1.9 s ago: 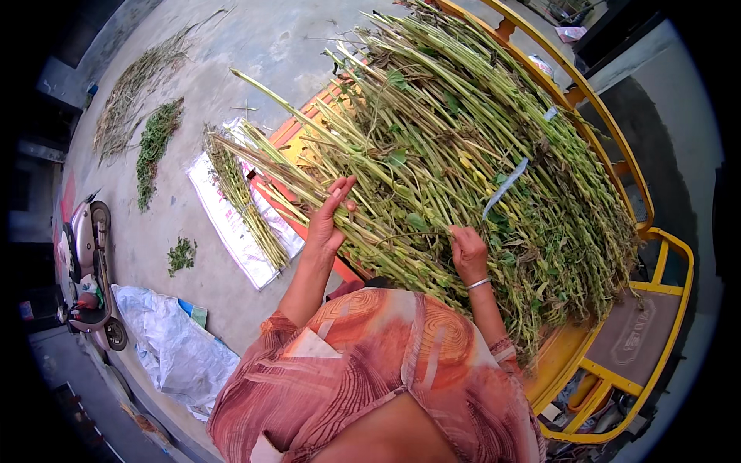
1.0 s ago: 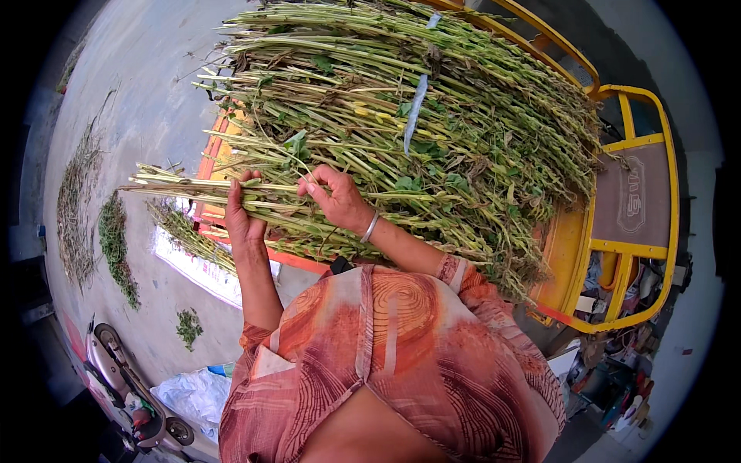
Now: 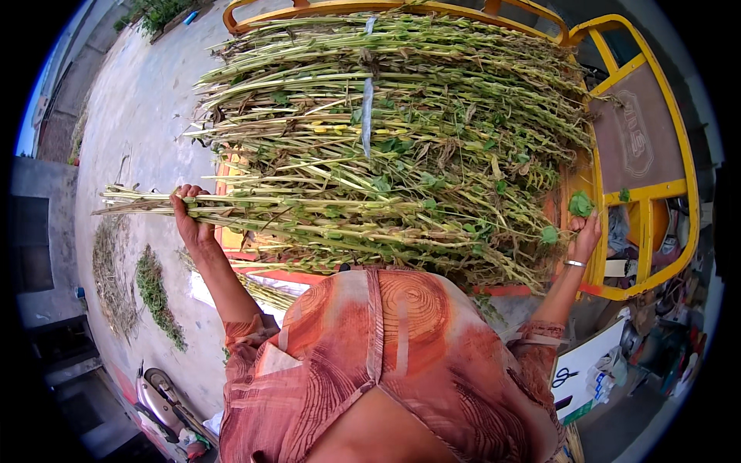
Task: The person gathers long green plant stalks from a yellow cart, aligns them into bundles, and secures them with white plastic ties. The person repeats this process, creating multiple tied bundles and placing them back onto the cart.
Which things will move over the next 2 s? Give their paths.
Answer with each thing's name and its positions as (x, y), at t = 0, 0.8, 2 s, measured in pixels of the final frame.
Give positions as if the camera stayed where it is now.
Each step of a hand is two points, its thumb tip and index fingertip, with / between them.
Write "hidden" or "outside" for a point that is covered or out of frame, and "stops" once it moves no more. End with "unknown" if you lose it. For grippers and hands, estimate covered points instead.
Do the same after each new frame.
bundle of long green stalks: (324, 215) (314, 231) (353, 227)
left hand: (171, 195)/(179, 193) (168, 234)/(174, 230) (187, 215)/(198, 215)
right hand: (594, 213)/(588, 221) (406, 209)/(419, 184) (553, 195)/(546, 197)

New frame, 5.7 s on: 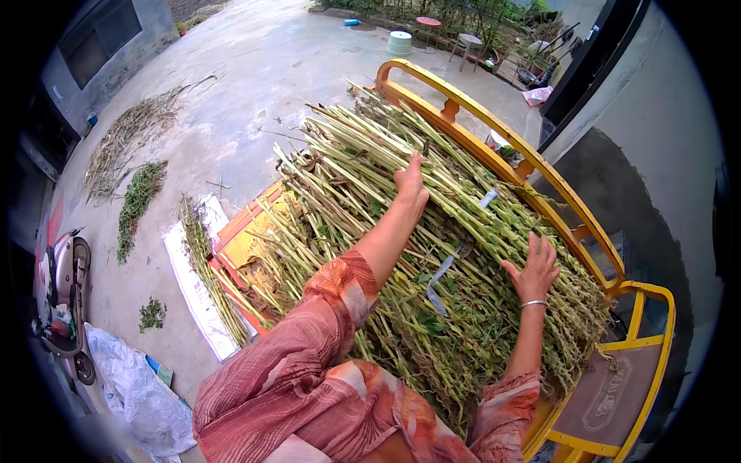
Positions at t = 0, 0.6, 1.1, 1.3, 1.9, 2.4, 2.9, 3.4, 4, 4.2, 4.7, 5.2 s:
bundle of long green stalks: hidden hidden hidden hidden (366, 285) (343, 289) (331, 320) (326, 325) (324, 334) (329, 338) (318, 335) (319, 331)
left hand: (412, 151)/(421, 161) (439, 167)/(443, 173) (333, 284)/(339, 285) (282, 317)/(284, 318) (313, 327)/(315, 330) (305, 248)/(311, 247) (272, 259)/(285, 251) (255, 237)/(267, 236) (265, 262)/(284, 264) (277, 265)/(297, 270) (269, 269)/(278, 280) (252, 246)/(263, 249)
right hand: (506, 261)/(533, 236) (515, 255)/(528, 238) (518, 255)/(537, 235) (495, 280)/(506, 271) (371, 301)/(382, 278) (388, 343)/(383, 323) (366, 369)/(382, 365) (406, 387)/(421, 392) (389, 375)/(387, 382) (388, 392)/(389, 397) (374, 329)/(386, 322) (402, 384)/(398, 374)

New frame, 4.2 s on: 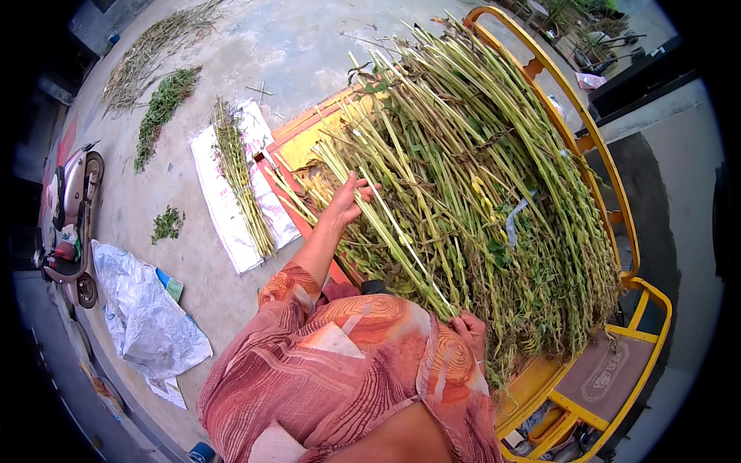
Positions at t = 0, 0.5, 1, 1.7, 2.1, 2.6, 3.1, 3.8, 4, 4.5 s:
bundle of long green stalks: (399, 255) (390, 250) (392, 245) (382, 244) (374, 238) (374, 234) (379, 237) (368, 241) stops
left hand: (349, 171)/(366, 180) (347, 173)/(356, 186) (336, 145)/(343, 151) (332, 149)/(339, 160) (344, 155)/(343, 160) (349, 159)/(350, 158) (332, 155)/(344, 154) (319, 159)/(327, 169) (320, 158)/(328, 171) (327, 149)/(341, 147)
right hand: (453, 316)/(451, 322) (441, 252)/(452, 246) (453, 313)/(452, 302) (459, 270)/(463, 252) (449, 236)/(466, 227) (440, 233)/(451, 222) (428, 270)/(432, 267) (420, 273)/(431, 272) (426, 258)/(426, 268) (407, 238)/(413, 247)

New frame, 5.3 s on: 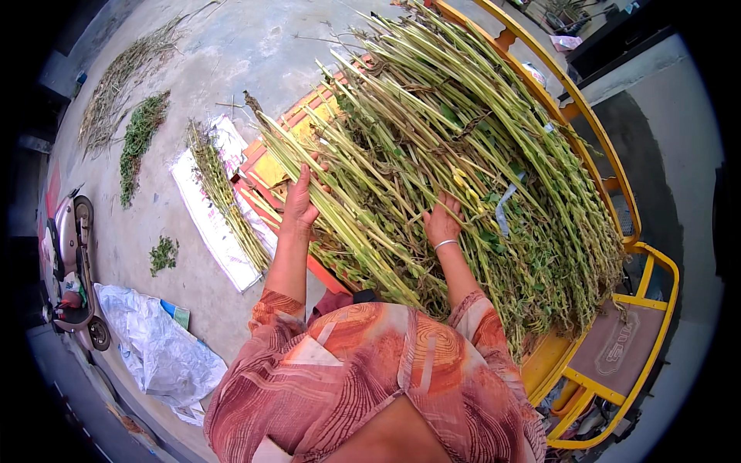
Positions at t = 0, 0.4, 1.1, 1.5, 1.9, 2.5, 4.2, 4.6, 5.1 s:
bundle of long green stalks: (357, 241) (353, 239) (357, 235) (357, 231) (361, 231) (378, 241) hidden (523, 158) (505, 131)
left hand: (302, 165)/(316, 158) (302, 170)/(311, 174) (301, 171)/(310, 166) (298, 176)/(311, 162) (310, 167)/(323, 164) (325, 164)/(329, 148) unknown
right hand: (427, 208)/(444, 192) (419, 216)/(431, 207) (401, 252)/(412, 248) (388, 251)/(402, 245) (400, 248)/(409, 250) (437, 279)/(444, 279) unknown

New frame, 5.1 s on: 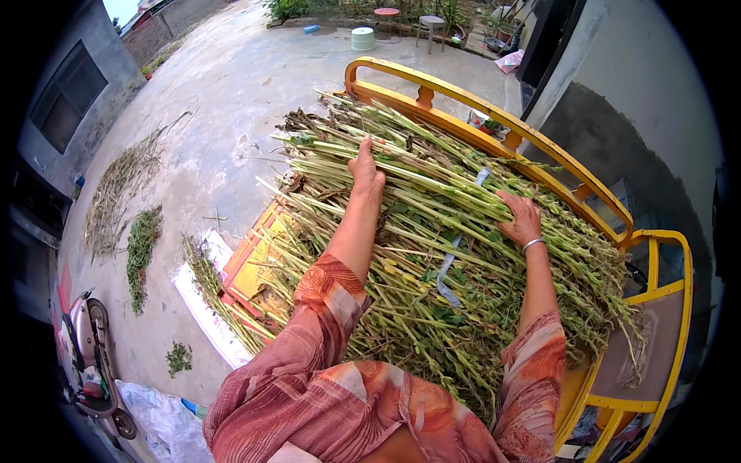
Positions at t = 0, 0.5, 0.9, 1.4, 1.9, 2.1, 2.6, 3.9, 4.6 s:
bundle of long green stalks: (446, 194) (472, 208) (468, 206) (466, 214) stops
bundle of long green stalks: hidden hidden hidden hidden hidden hidden (409, 341) (369, 360) (363, 347)
left hand: (368, 136)/(371, 140) (429, 191)/(421, 139) (436, 195)/(433, 160) (432, 196)/(438, 153) (316, 321)/(311, 317) (314, 369)/(313, 370) (351, 331)/(359, 327) (317, 316)/(333, 313) (291, 302)/(300, 289)
right hand: (500, 225)/(501, 193) (510, 235)/(514, 202) (500, 232)/(513, 200) (474, 336)/(490, 321) (406, 367)/(416, 354) (413, 336)/(420, 324) (432, 379)/(431, 372) (398, 345)/(404, 342) (441, 378)/(440, 369)

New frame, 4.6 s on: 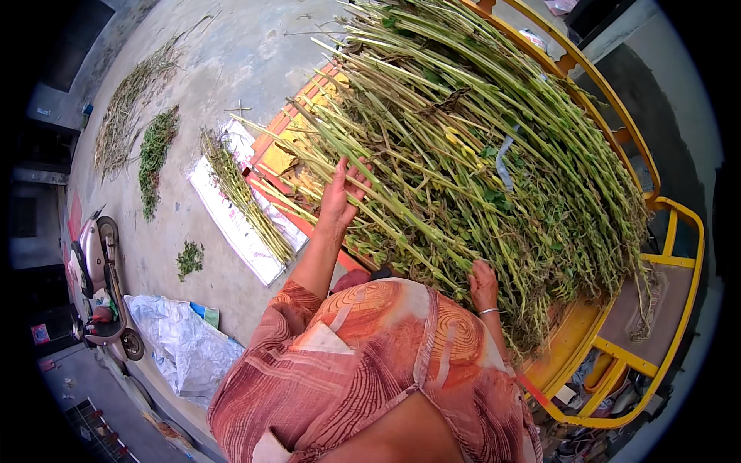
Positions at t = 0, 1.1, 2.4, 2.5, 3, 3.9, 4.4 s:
bundle of long green stalks: (405, 226) (377, 214) (386, 213) (380, 215) (370, 202) (370, 194) (372, 170)
left hand: (337, 165)/(344, 157) (249, 108)/(271, 118) (300, 134)/(314, 129) (297, 138)/(309, 137) (302, 144)/(320, 137) (311, 140)/(324, 141) (316, 110)/(331, 110)
right hand: (473, 275)/(474, 264) (424, 278)/(440, 254) (460, 264)/(468, 268) (472, 252)/(477, 256) (402, 208)/(406, 206) (361, 166)/(361, 161) (291, 57)/(297, 53)

